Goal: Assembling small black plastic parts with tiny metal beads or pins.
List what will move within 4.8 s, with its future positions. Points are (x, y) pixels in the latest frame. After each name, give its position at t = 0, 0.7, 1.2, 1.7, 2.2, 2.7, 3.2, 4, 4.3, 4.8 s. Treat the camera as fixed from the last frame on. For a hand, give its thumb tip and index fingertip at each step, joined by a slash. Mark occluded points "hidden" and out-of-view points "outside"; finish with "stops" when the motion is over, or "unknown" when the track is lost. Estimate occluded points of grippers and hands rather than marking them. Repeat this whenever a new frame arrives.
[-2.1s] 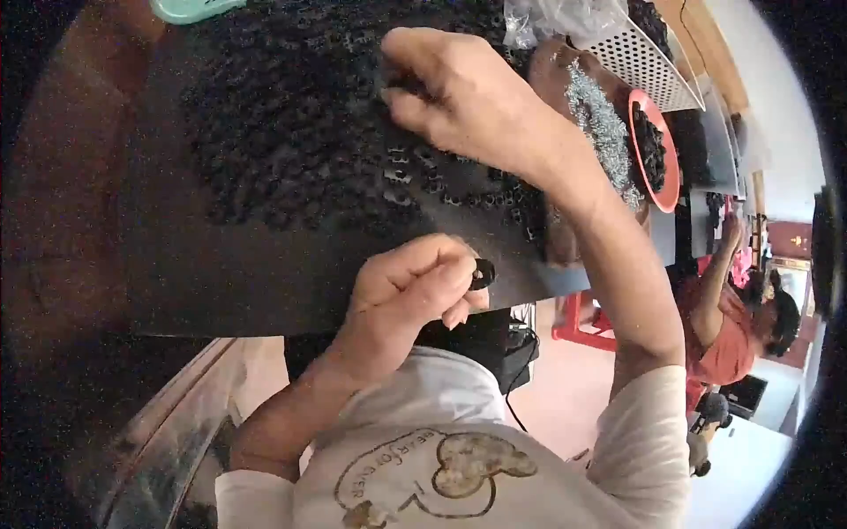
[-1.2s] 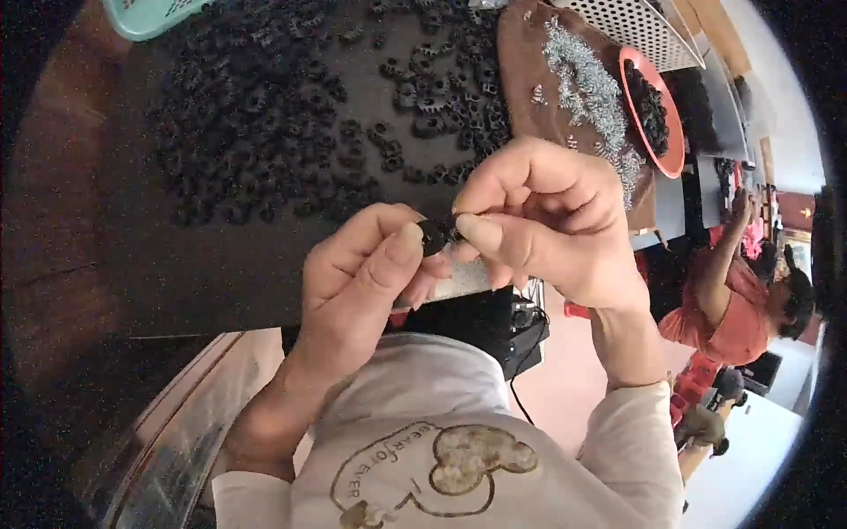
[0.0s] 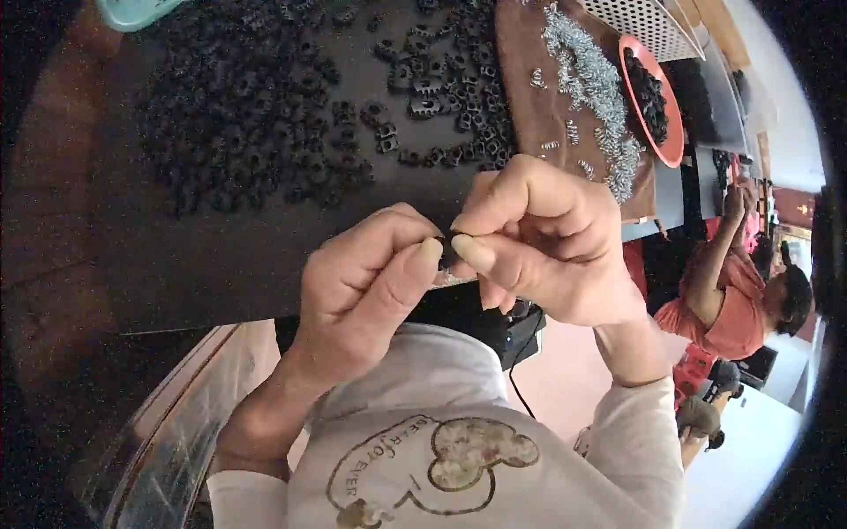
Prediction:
black plastic cord lock housing: (443, 253) (460, 253) (453, 277) (588, 156) hidden hidden hidden hidden hidden hidden
black plastic cord lock housing: hidden hidden hidden hidden hidden hidden (347, 72) (367, 154) (332, 245) (355, 250)
left hand: (431, 253)/(445, 261) (445, 269)/(452, 275) (439, 271)/(446, 277) (406, 299)/(428, 305) (371, 309)/(390, 327) (403, 270)/(412, 290) (409, 267)/(408, 283) (349, 227)/(387, 250) (311, 237)/(373, 232) (319, 234)/(358, 230)
right hand: (470, 250)/(472, 247) (451, 303)/(465, 224) (452, 289)/(468, 254) (547, 213)/(579, 152) (674, 117)/(677, 108) (444, 75)/(423, 47) (380, 78)/(357, 53) (386, 160)/(353, 66) (358, 268)/(326, 218) (427, 252)/(422, 210)

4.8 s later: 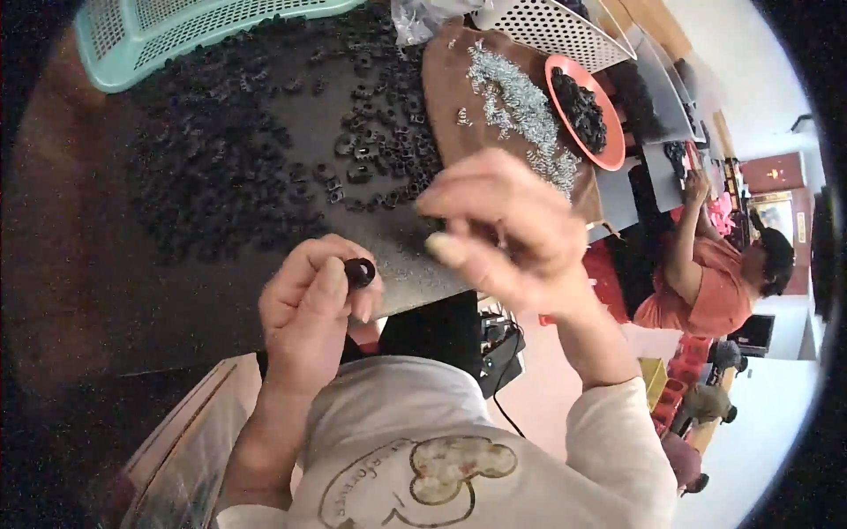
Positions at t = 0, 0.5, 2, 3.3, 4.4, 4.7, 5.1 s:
black plastic cord lock housing: (359, 272) (364, 273) (360, 259) (394, 245) (378, 237) (390, 242) (394, 244)
tiny metal spring: hidden hidden (363, 249) (397, 244) (381, 237) hidden hidden
small black plastic insert: hidden hidden hidden hidden (408, 207) (402, 233) (404, 240)
left hand: (326, 260)/(360, 256) (336, 266)/(367, 268) (324, 248)/(364, 250) (370, 236)/(393, 243) (356, 231)/(385, 236) (360, 236)/(386, 234) (369, 242)/(388, 238)
right hand: (424, 263)/(416, 227) (529, 162)/(523, 141) (383, 247)/(375, 247) (367, 84)/(361, 68) (420, 197)/(422, 190) (426, 231)/(422, 224) (421, 239)/(420, 238)

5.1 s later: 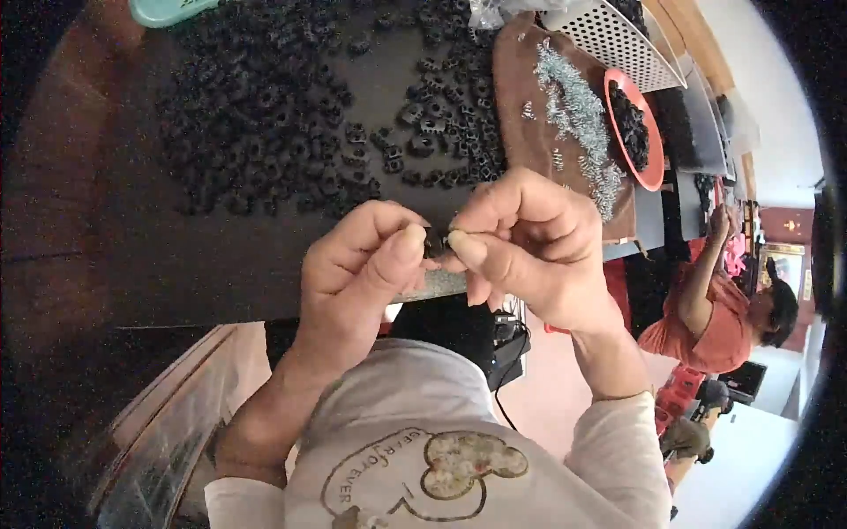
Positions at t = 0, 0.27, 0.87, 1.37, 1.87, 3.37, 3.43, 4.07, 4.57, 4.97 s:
black plastic cord lock housing: (431, 243) (429, 243) (423, 239) (448, 261) (437, 266) (448, 273) (447, 273) (441, 275) (448, 269) (447, 271)
small black plastic insert: (446, 241) (441, 240) (432, 235) (450, 248) (442, 257) (453, 262) (453, 262) hidden hidden hidden
left hand: (403, 237)/(423, 233) (405, 229)/(421, 241) (399, 231)/(413, 242) (428, 256)/(431, 268) (422, 270)/(429, 276) (432, 278)/(440, 287) (432, 278)/(440, 287) (431, 281)/(434, 283) (427, 269)/(438, 275) (431, 262)/(441, 274)
right hand: (466, 243)/(465, 242) (461, 242)/(459, 235) (445, 241)/(442, 228) (468, 244)/(465, 249) (462, 254)/(462, 258) (467, 259)/(472, 266) (473, 261)/(477, 270) (458, 279)/(463, 275) (436, 301)/(462, 244) (439, 292)/(466, 253)

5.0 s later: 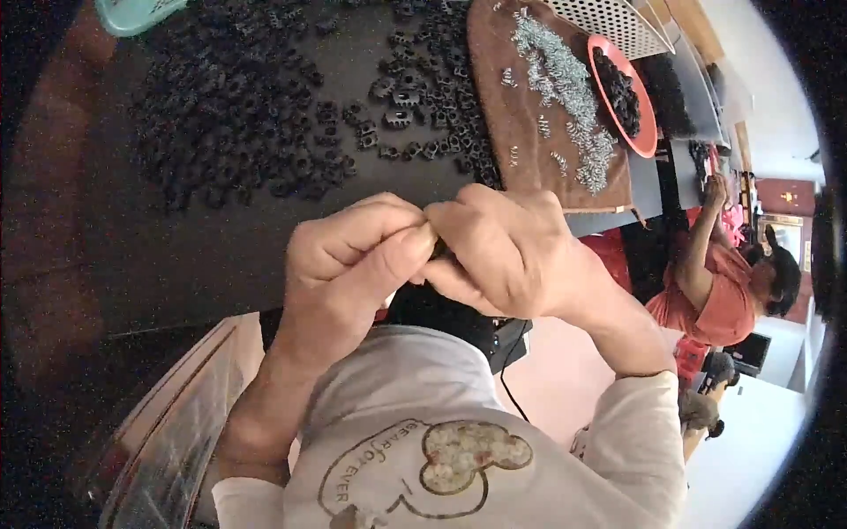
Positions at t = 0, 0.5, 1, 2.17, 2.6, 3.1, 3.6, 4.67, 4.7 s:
black plastic cord lock housing: (437, 247) (425, 258) (659, 97) hidden hidden hidden hidden hidden hidden
black plastic cord lock housing: hidden hidden hidden hidden hidden hidden (426, 126) (429, 209) (430, 208)
left hand: (420, 239)/(431, 251) (414, 235)/(429, 251) (435, 235)/(433, 257) (428, 262)/(408, 288) (463, 254)/(416, 280) (464, 247)/(416, 271) (430, 225)/(418, 255) (402, 193)/(430, 201) (404, 195)/(433, 204)
right hand: (431, 269)/(455, 227) (431, 268)/(452, 238) (641, 119)/(646, 104) (571, 85)/(566, 57) (357, 29)/(349, 13) (365, 58)/(371, 38) (443, 144)/(440, 100) (473, 219)/(470, 173) (488, 204)/(487, 164)

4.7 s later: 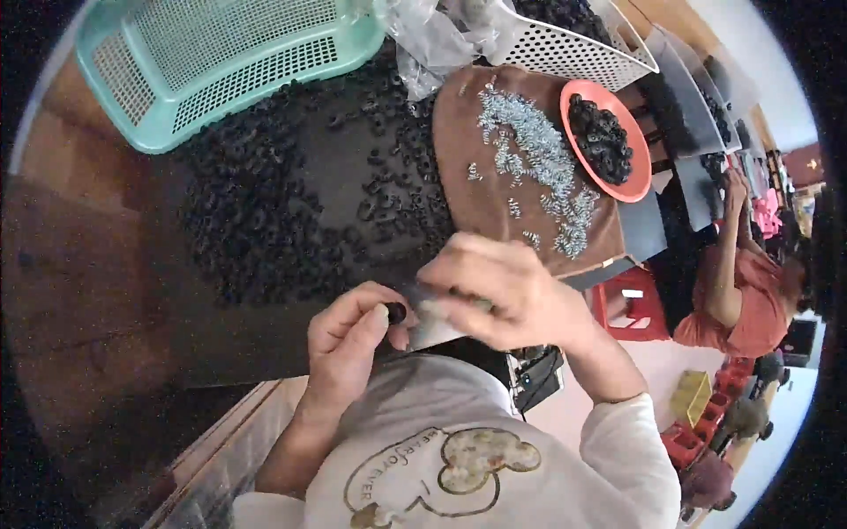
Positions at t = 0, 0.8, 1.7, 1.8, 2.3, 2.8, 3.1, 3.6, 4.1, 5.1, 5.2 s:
black plastic cord lock housing: (394, 312) (390, 321) (387, 318) (387, 306) (378, 297) (374, 300) (376, 300) (386, 307) (394, 305) (397, 314) (396, 315)
tiny metal spring: hidden hidden (483, 259) (482, 250) (385, 296) (376, 296) (377, 299) hidden hidden hidden hidden
left hand: (374, 306)/(399, 307) (378, 317)/(398, 326) (370, 316)/(393, 323) (369, 309)/(393, 314) (355, 298)/(385, 294) (355, 297)/(382, 292) (357, 299)/(383, 293) (368, 305)/(391, 304) (379, 304)/(398, 310) (382, 311)/(401, 321) (381, 311)/(401, 321)
right hand: (434, 309)/(427, 282) (533, 191)/(520, 169) (495, 267)/(501, 253) (492, 263)/(502, 252) (404, 299)/(408, 292) (395, 298)/(387, 285) (399, 303)/(386, 286) (402, 320)/(386, 292) (394, 143)/(388, 129) (378, 135)/(351, 117) (395, 124)/(374, 108)

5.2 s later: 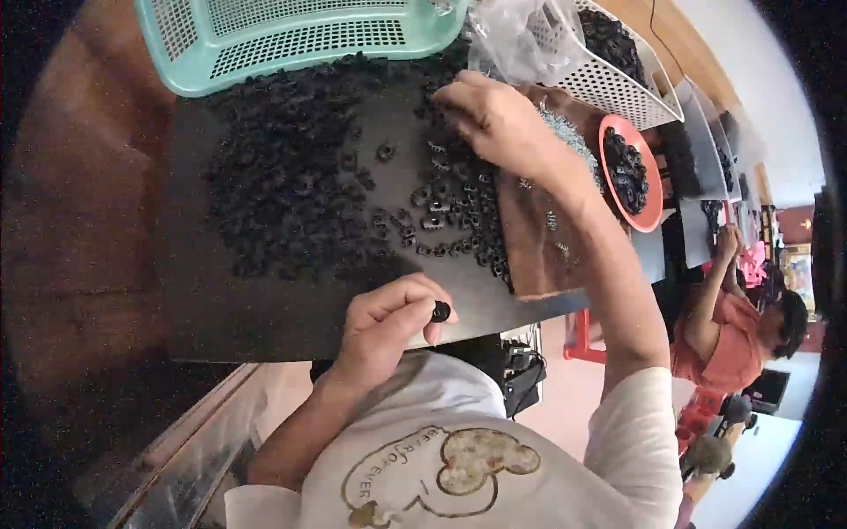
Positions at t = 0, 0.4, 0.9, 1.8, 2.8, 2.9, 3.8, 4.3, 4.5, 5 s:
black plastic cord lock housing: (439, 311) (438, 307) (439, 305) (436, 302) (436, 302) (436, 299) (430, 304) (422, 293) (419, 284) (431, 282)
small black plastic insert: hidden hidden hidden hidden hidden hidden hidden (417, 144) (431, 193) (484, 261)
left hand: (425, 306)/(444, 317) (421, 303)/(441, 305) (420, 299)/(441, 300) (418, 295)/(443, 306) (420, 297)/(442, 309) (419, 295)/(442, 306) (414, 292)/(439, 304) (407, 286)/(432, 297) (400, 280)/(427, 290) (418, 287)/(438, 284)
right hand: (457, 120)/(438, 99) (447, 116)/(436, 100) (430, 124)/(419, 111) (467, 114)/(453, 100) (445, 135)/(438, 125) (438, 135)/(434, 129) (438, 140)/(441, 135) (433, 150)/(436, 135) (450, 200)/(456, 189) (494, 277)/(492, 264)

